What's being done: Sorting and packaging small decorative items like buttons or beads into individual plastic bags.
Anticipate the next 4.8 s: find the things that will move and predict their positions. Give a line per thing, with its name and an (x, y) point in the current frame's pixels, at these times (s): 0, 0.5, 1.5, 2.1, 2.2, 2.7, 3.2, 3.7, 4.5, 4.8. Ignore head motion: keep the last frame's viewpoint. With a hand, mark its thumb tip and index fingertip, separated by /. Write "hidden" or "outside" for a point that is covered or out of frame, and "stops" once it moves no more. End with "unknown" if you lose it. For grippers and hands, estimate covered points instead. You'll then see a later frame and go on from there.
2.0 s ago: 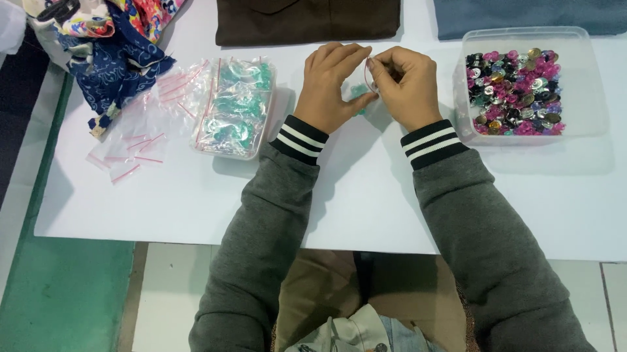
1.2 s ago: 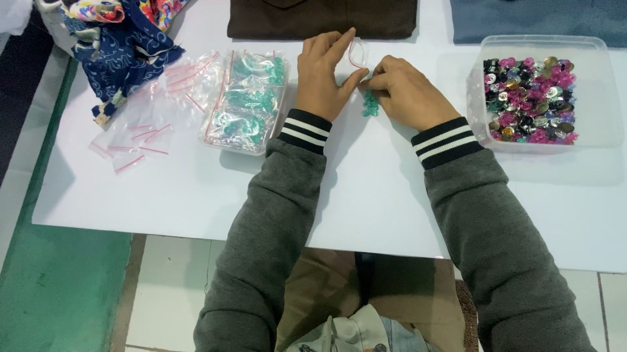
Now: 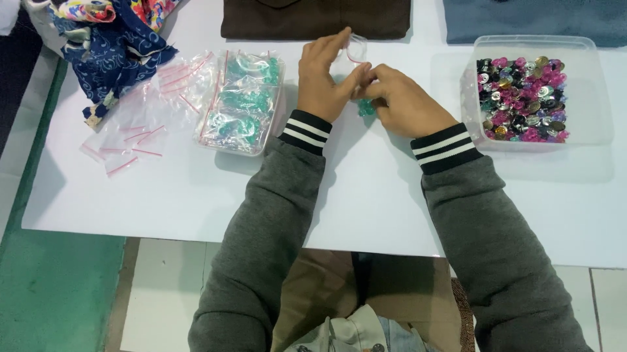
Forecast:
small clear zip bag with red seal: (351, 54) (354, 60) (342, 53) (364, 64) (377, 67) (341, 48) (371, 61) (377, 64) (377, 80) (392, 67)
teal button: hidden hidden (363, 109) (390, 51) (387, 49) hidden hidden hidden hidden hidden
teal button: hidden hidden hidden hidden hidden (360, 104) (393, 50) hidden hidden hidden
left hand: (367, 64)/(350, 29) (369, 71)/(353, 36) (358, 57)/(338, 27) (379, 71)/(364, 34) (391, 76)/(379, 38) (356, 52)/(336, 22) (382, 70)/(366, 32) (378, 72)/(372, 37) (376, 66)/(376, 55) (377, 74)/(380, 73)
right hand: (375, 104)/(358, 104) (380, 91)/(368, 91) (351, 120)/(375, 111) (389, 56)/(392, 53) (389, 52)/(391, 47) (348, 116)/(349, 95) (394, 51)/(392, 45) (369, 71)/(373, 59) (384, 65)/(388, 68) (405, 47)/(409, 51)

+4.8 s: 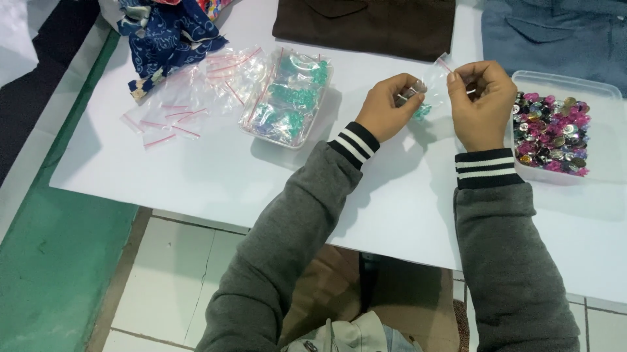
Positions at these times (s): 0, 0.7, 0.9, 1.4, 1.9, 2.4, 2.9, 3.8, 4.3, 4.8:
small clear zip bag with red seal: (431, 90) (327, 47) (322, 41) (309, 30) (303, 61) (299, 68) stops
left hand: (422, 94)/(424, 93) (314, 43)/(312, 34) (301, 46)/(307, 42) (280, 23)/(288, 27) (290, 30)/(282, 27) (286, 46)/(286, 45) (350, 93)/(349, 84) (520, 95)/(565, 71) (510, 108)/(544, 96) (512, 112)/(545, 102)
right hand: (453, 73)/(456, 78) (348, 55)/(351, 36) (344, 36)/(336, 33) (328, 31)/(324, 15) (315, 66)/(315, 51) (305, 58)/(312, 56) (382, 85)/(383, 88) (583, 117)/(557, 115) (560, 137)/(532, 136) (528, 133)/(519, 138)

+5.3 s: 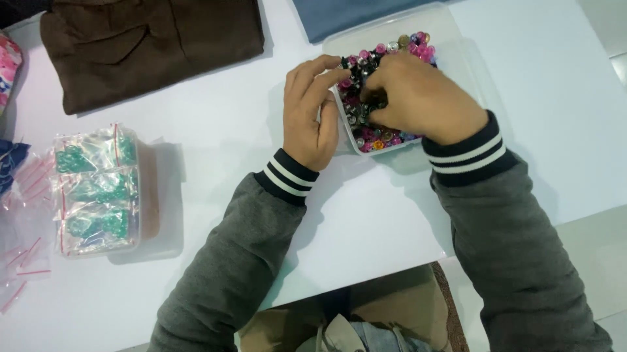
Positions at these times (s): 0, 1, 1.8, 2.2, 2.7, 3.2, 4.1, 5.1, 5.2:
teal button: hidden hidden (345, 67) (338, 70) (278, 109) (248, 119) (246, 113) stops
teal button: hidden hidden (381, 67) (340, 69) (283, 101) (243, 124) hidden (255, 115) (255, 115)
left hand: (324, 97)/(347, 75) (346, 72)/(349, 63) (344, 74)/(350, 59) (339, 77)/(343, 64) (283, 112)/(276, 107) (249, 126)/(246, 114) (287, 121)/(308, 126) (341, 83)/(363, 86) (341, 82)/(362, 90)
right hand: (372, 113)/(365, 102) (386, 93)/(383, 87) (383, 68)/(375, 60) (344, 73)/(341, 67) (290, 108)/(280, 109) (254, 122)/(249, 117) (414, 58)/(416, 64) (404, 73)/(399, 71) (392, 109)/(401, 103)

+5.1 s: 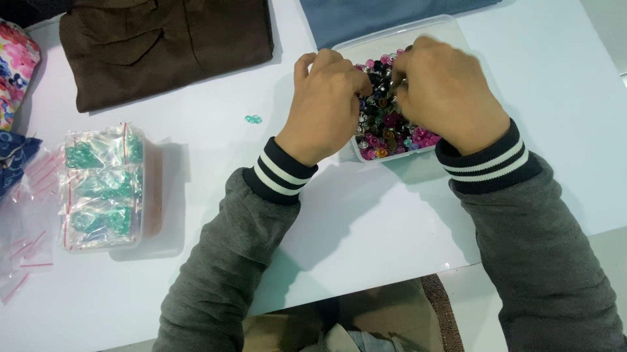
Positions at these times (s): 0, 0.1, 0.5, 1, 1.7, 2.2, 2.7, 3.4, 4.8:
teal button: hidden hidden hidden (375, 69) (360, 79) (363, 81) (363, 80) (363, 79) (252, 134)
left hand: (343, 93)/(364, 97) (343, 92)/(363, 101) (345, 93)/(364, 100) (376, 65)/(384, 76) (354, 82)/(367, 68) (351, 87)/(368, 70) (351, 87)/(367, 70) (355, 85)/(370, 66) (249, 140)/(246, 134)
right hand: (406, 86)/(402, 84) (394, 120)/(402, 115) (404, 72)/(407, 64) (379, 77)/(381, 77) (383, 104)/(380, 117) (392, 97)/(388, 111) (391, 95)/(391, 107) (397, 97)/(395, 112) (267, 137)/(264, 138)

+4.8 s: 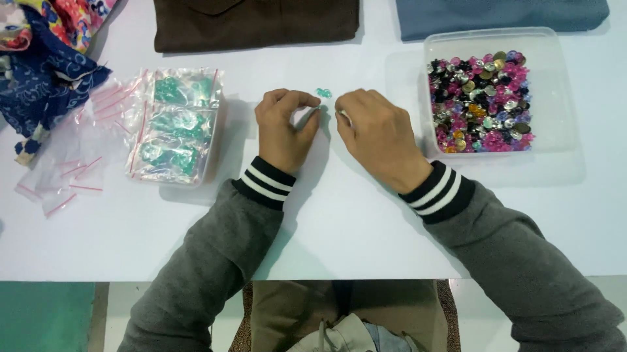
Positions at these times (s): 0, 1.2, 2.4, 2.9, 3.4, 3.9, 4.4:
teal button: hidden (327, 105) (349, 103) stops
left hand: (314, 113)/(316, 106) (312, 110)/(311, 87) (426, 136)/(442, 124) (422, 131)/(438, 122) (421, 131)/(435, 124) (432, 79)/(451, 76) (422, 90)/(441, 87)
right hand: (342, 112)/(340, 112) (334, 110)/(334, 94) (480, 86)/(445, 107) (483, 98)/(469, 101) (454, 126)/(454, 132) (478, 95)/(474, 102) (460, 90)/(454, 68)

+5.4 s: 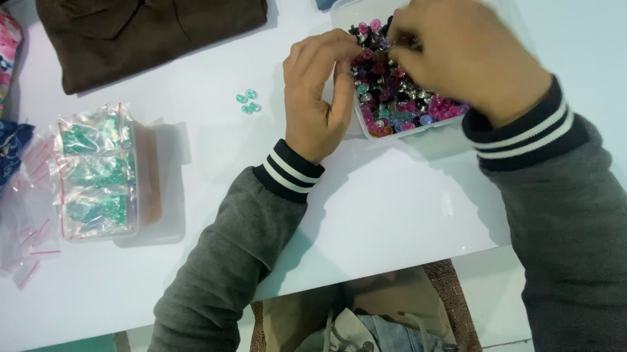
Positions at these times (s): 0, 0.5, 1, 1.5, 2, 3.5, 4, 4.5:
teal button: hidden (370, 34) (366, 40) (366, 45) (369, 42) (248, 117) (243, 123) (243, 123)
teal button: hidden hidden (371, 89) (370, 84) (373, 37) (260, 111) (256, 131) (252, 119)
left hand: (343, 62)/(361, 56) (363, 47)/(365, 20) (364, 51)/(364, 39) (361, 56)/(362, 45) (368, 53)/(368, 39) (250, 122)/(247, 112) (233, 120)/(234, 113) (356, 111)/(379, 89)
right hand: (393, 48)/(400, 48) (376, 34)/(377, 23) (373, 37)/(380, 58) (376, 89)/(377, 90) (369, 18)/(377, 47) (264, 117)/(256, 108) (260, 141)/(255, 129) (463, 33)/(478, 49)

